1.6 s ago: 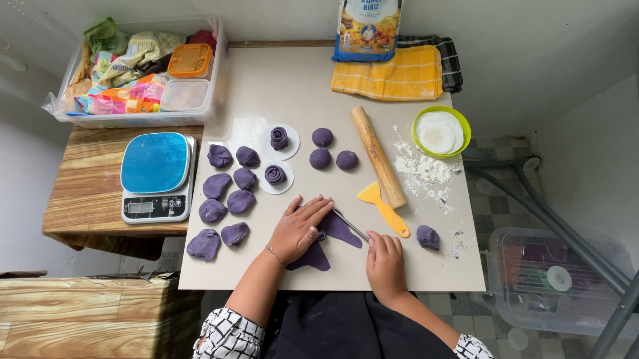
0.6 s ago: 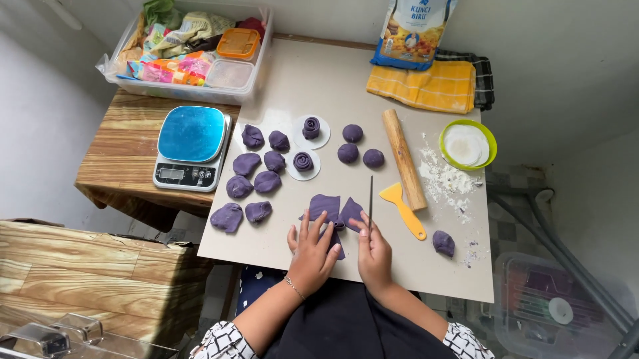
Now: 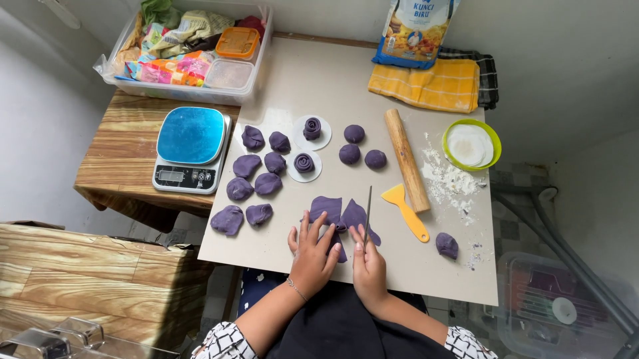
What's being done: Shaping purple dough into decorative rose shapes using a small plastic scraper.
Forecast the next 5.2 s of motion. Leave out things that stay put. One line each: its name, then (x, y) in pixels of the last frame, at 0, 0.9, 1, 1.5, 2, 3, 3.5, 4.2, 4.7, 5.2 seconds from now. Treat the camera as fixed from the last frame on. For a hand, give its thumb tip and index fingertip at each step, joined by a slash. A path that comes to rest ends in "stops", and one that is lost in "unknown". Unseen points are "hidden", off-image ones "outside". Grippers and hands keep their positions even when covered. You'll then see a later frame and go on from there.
thin metal chopstick: (367, 216) (361, 217) (362, 216) (360, 218) (363, 216) (382, 221) (337, 240) stops
left hand: (338, 246)/(334, 227) (338, 234)/(337, 225) (339, 235)/(337, 227) (341, 233)/(339, 226) (332, 229)/(336, 228) (320, 225)/(323, 222) (309, 258)/(307, 251) (333, 258)/(327, 230) stops
right hand: (358, 245)/(360, 226) (353, 246)/(354, 224) (353, 246)/(354, 225) (352, 246)/(352, 225) (354, 245)/(353, 224) (365, 245)/(367, 227) (368, 249)/(359, 242) (356, 246)/(348, 241) stops

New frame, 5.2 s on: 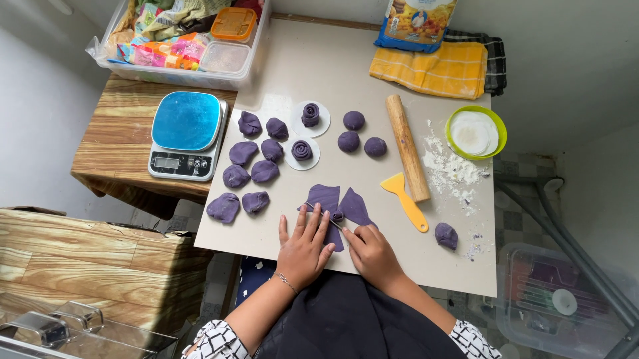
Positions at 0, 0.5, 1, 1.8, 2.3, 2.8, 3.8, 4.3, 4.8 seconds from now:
thin metal chopstick: (333, 223) (331, 225) (332, 228) (332, 231) (330, 236) (329, 236) (329, 241) stops
left hand: (335, 244)/(328, 214) (329, 245)/(325, 217) (331, 248)/(327, 219) (333, 254)/(327, 222) (330, 262)/(324, 231) (331, 261)/(324, 230) (332, 265)/(324, 234) stops
right hand: (352, 240)/(345, 232) (352, 242)/(343, 235) (354, 244)/(341, 238) (355, 241)/(343, 236) (351, 245)/(342, 243) (355, 245)/(343, 242) (349, 249)/(341, 246) stops

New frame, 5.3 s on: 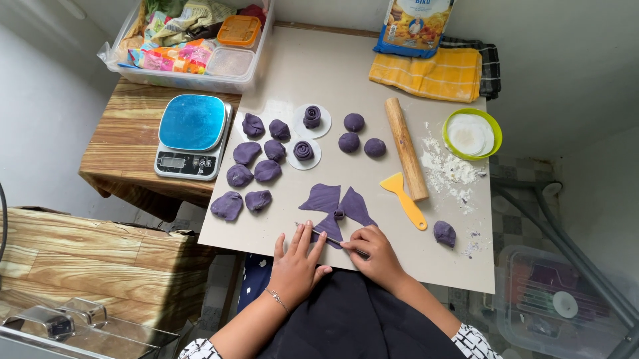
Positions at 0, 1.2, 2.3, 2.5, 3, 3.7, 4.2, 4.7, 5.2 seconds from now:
thin metal chopstick: (329, 239) (327, 241) (327, 247) (328, 247) (329, 249) (333, 238) (388, 206) (395, 197) (391, 195)
left hand: (333, 267)/(324, 234) (329, 270)/(321, 237) (322, 276)/(316, 244) (322, 276)/(317, 245) (322, 275)/(317, 245) (325, 274)/(323, 247) (359, 256)/(362, 248) (360, 263)/(372, 247) (358, 265)/(367, 250)
right hand: (346, 248)/(343, 247) (348, 249)/(342, 249) (351, 255)/(342, 253) (350, 254)/(342, 251) (349, 256)/(345, 253) (363, 252)/(359, 249) (406, 233)/(402, 225) (408, 229)/(404, 217) (410, 221)/(413, 215)

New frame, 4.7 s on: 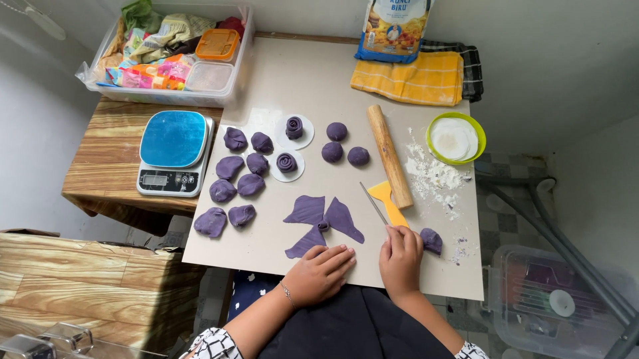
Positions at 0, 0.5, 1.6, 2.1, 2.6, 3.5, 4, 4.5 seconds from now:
thin metal chopstick: (376, 207) (369, 209) (365, 192) stops
yellow plastic scraper: (389, 203) (389, 207) (380, 219) (397, 227) (385, 256) (371, 240) (368, 230) (368, 219)
left hand: (344, 277)/(354, 260) (342, 279)/(350, 263) (340, 279)/(348, 267) (333, 275)/(342, 266) (338, 270)/(345, 248) (351, 265)/(350, 233) stops
right hand: (392, 240)/(387, 227) (393, 231)/(396, 225) (387, 235)/(385, 232) (419, 246)/(410, 225) (395, 268)/(395, 257) (378, 249)/(378, 238) (375, 237)/(373, 224) (371, 222)/(367, 213)

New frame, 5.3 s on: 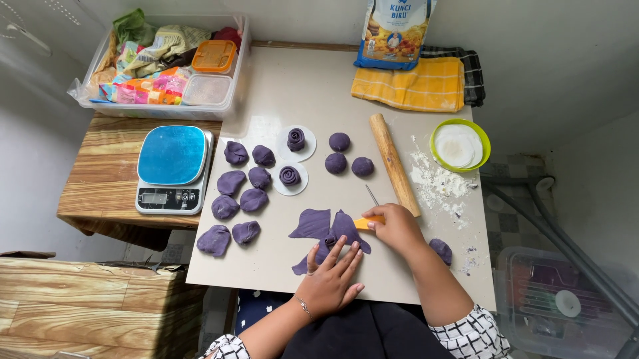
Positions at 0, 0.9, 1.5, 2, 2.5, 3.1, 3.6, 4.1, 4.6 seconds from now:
yellow plastic scraper: (371, 221) (362, 219) (361, 218) (372, 226) (376, 228) (384, 240) stops
left hand: (362, 286)/(361, 253) (360, 286)/(358, 254) (334, 223)/(335, 200) (342, 218)/(339, 212) (342, 220)/(341, 217) (339, 216)/(338, 219) (337, 224)/(341, 220) (333, 221)/(335, 224) (329, 224)/(335, 220)
right hand: (372, 222)/(364, 217) (370, 219)/(363, 213) (372, 221)/(366, 214) (385, 228)/(379, 221) (387, 231)/(382, 224) (352, 242)/(356, 229) (347, 242)/(350, 239) (343, 241)/(342, 240) (343, 241)/(345, 228)

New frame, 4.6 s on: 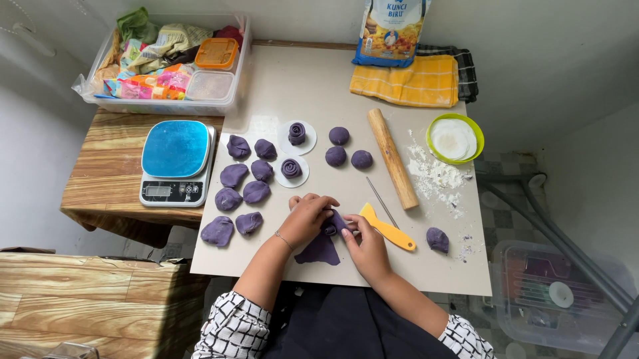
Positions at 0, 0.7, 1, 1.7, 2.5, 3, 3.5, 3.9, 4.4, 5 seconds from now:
left hand: (331, 212)/(336, 208) (333, 209)/(338, 204) (328, 208)/(332, 213) (326, 214)/(334, 217) (326, 233)/(327, 220) (328, 231)/(325, 221) (330, 241)/(330, 225) (331, 244)/(320, 247) (328, 254)/(322, 252) (329, 252)/(322, 251)
right hand: (344, 228)/(345, 216) (345, 231)/(345, 220) (344, 232)/(344, 227) (336, 242)/(336, 237) (333, 245)/(334, 239) (331, 246)/(331, 243) (331, 250)/(330, 244) (332, 252)/(329, 245) (348, 237)/(345, 226) (335, 244)/(324, 220)

